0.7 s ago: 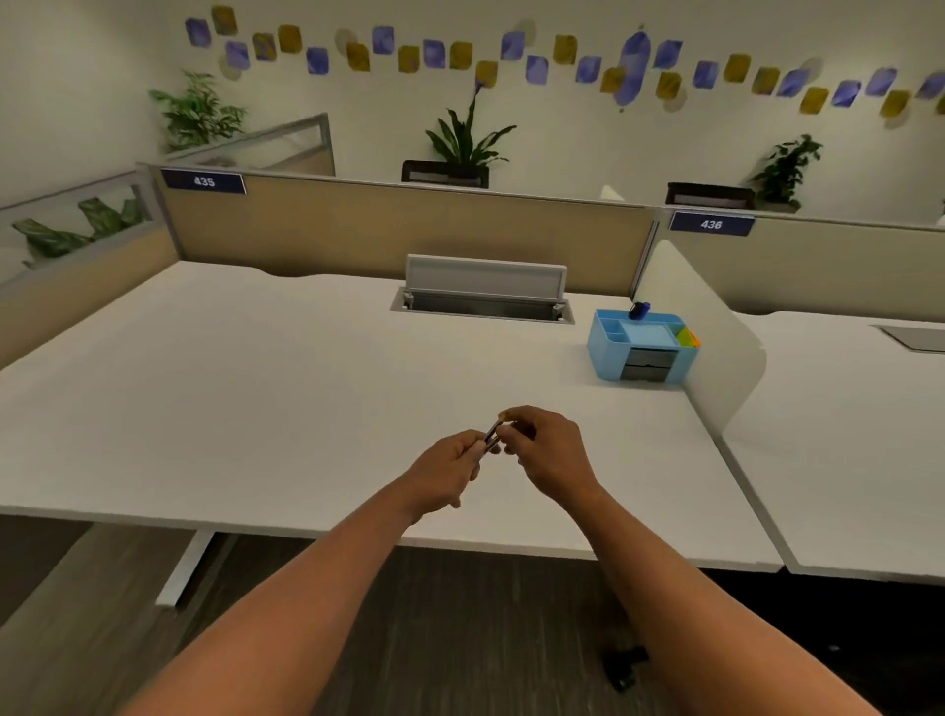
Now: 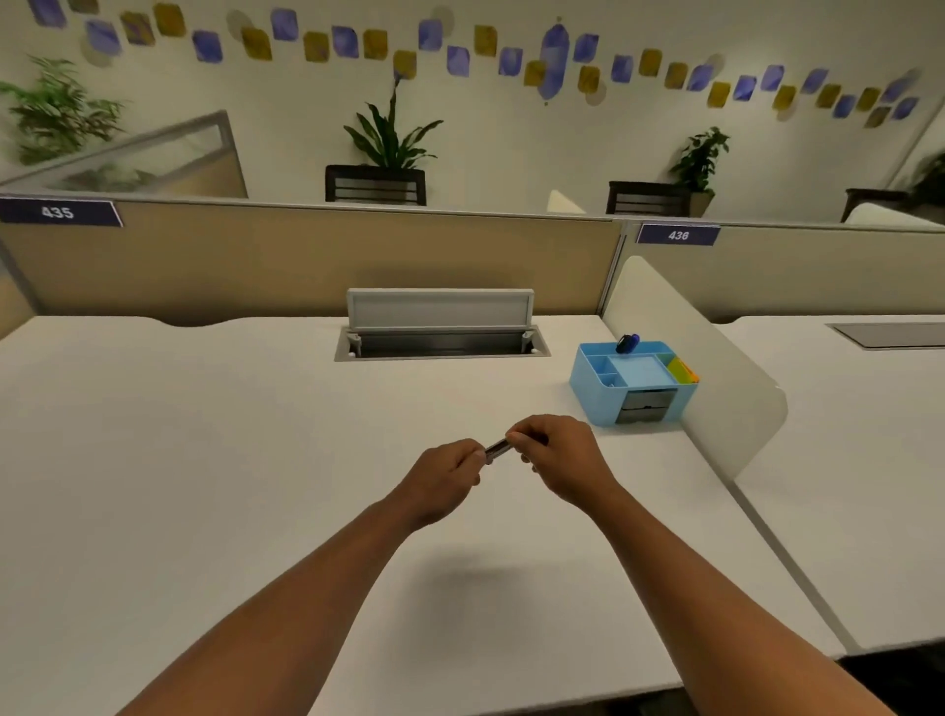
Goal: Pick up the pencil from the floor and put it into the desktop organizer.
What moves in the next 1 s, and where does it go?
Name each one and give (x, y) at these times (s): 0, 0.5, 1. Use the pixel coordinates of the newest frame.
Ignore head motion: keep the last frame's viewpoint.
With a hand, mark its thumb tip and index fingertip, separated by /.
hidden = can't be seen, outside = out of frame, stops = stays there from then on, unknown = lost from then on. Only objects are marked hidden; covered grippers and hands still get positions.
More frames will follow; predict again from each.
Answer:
dark pencils: (499, 447) (595, 348) (612, 354)
left hand: (478, 450)/(490, 468) (486, 385)/(484, 379) (499, 372)/(485, 346)
right hand: (511, 433)/(507, 437) (624, 327)/(620, 332) (630, 344)/(626, 345)

